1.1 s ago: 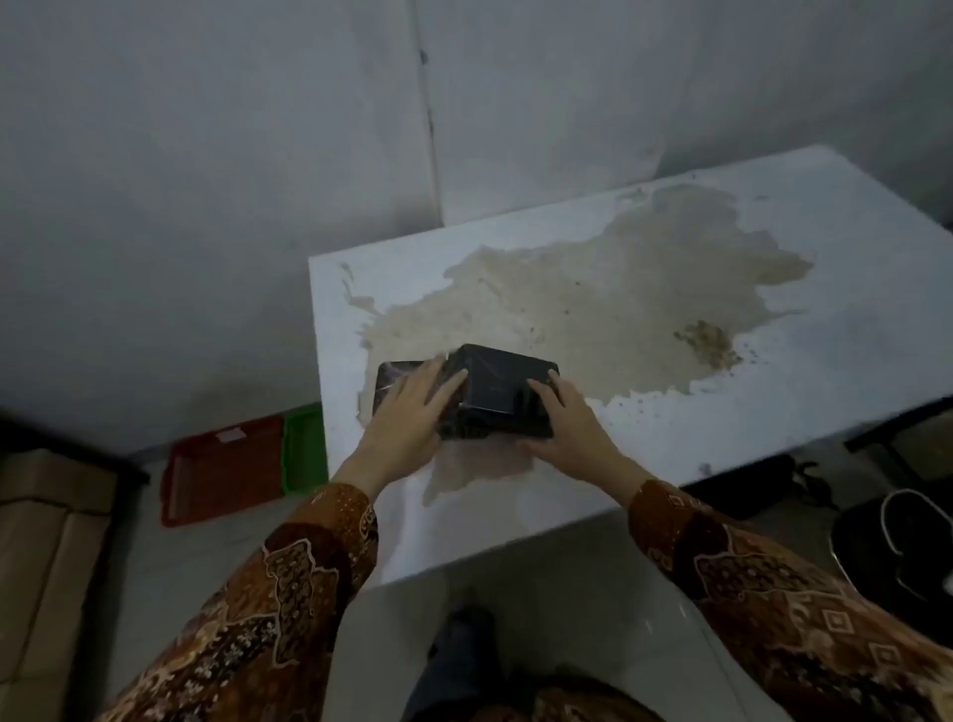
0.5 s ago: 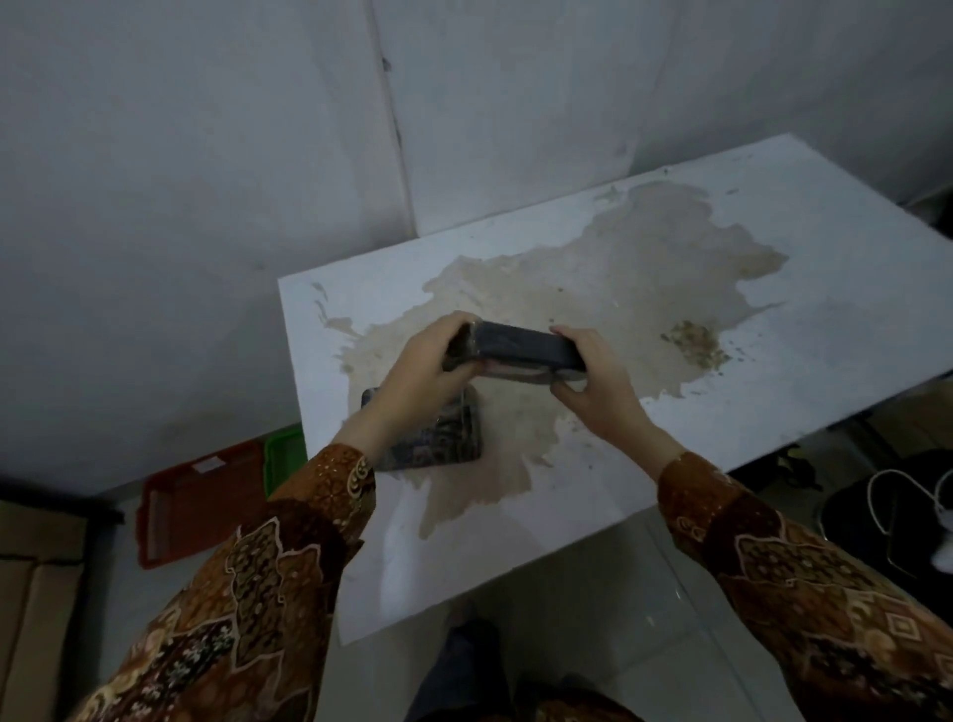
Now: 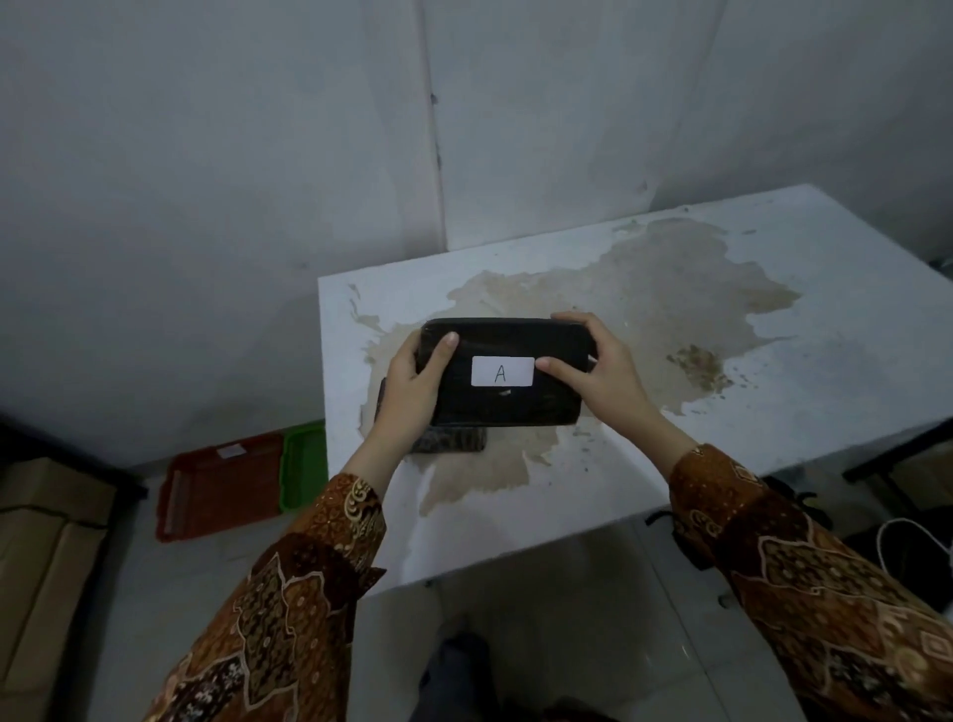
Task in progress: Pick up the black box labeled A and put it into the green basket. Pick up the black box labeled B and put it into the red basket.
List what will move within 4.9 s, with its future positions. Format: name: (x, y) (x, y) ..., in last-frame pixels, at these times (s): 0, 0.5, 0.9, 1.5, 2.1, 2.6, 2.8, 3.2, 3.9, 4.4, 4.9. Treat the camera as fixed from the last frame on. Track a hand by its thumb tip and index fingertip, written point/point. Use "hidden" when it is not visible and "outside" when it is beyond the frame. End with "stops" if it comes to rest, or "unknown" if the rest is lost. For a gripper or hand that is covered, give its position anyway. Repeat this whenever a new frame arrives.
black box labeled A: (503, 372) (326, 452) (103, 518) (241, 479) (338, 468) stops
black box labeled B: (435, 426) (435, 426) (435, 426) (435, 426) (435, 426) (435, 426) (435, 426) (435, 426) (431, 408) (442, 357) (432, 363)
left hand: (451, 329)/(454, 327) (266, 461)/(256, 448) (38, 527)/(35, 521) (208, 486)/(206, 480) (319, 472)/(314, 471) (287, 479)/(290, 473) (247, 484)/(250, 479) (201, 469)/(212, 451) (400, 441)/(399, 397) (412, 374)/(399, 330) (395, 350)/(387, 326)
right hand: (537, 359)/(550, 319) (352, 408)/(367, 384) (112, 500)/(168, 451) (262, 469)/(278, 464) (350, 467)/(361, 460) (335, 476)/(343, 468) (294, 479)/(303, 470) (254, 495)/(264, 469) (460, 462)/(475, 407) (464, 378)/(476, 351) (460, 341)/(469, 333)

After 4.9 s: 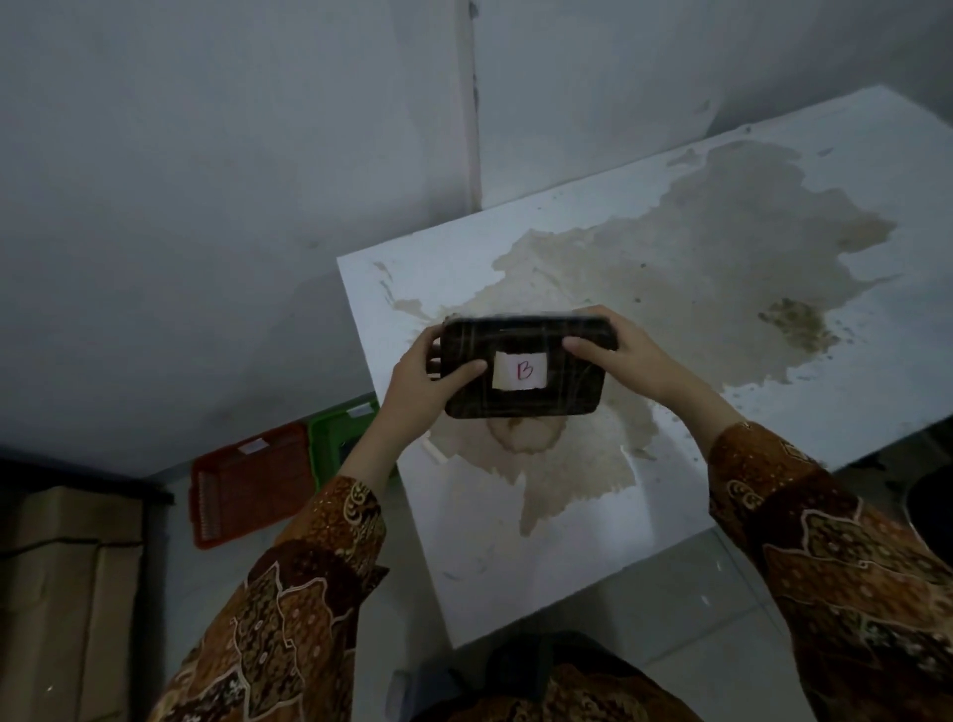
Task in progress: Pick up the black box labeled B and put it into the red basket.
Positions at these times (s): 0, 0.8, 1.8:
black box labeled B: (523, 366) (151, 478) (254, 484)
left hand: (480, 358)/(459, 325) (98, 503)/(74, 496) (233, 498)/(235, 491)
right hand: (560, 339)/(561, 325) (165, 464)/(209, 445) (261, 480)/(281, 465)

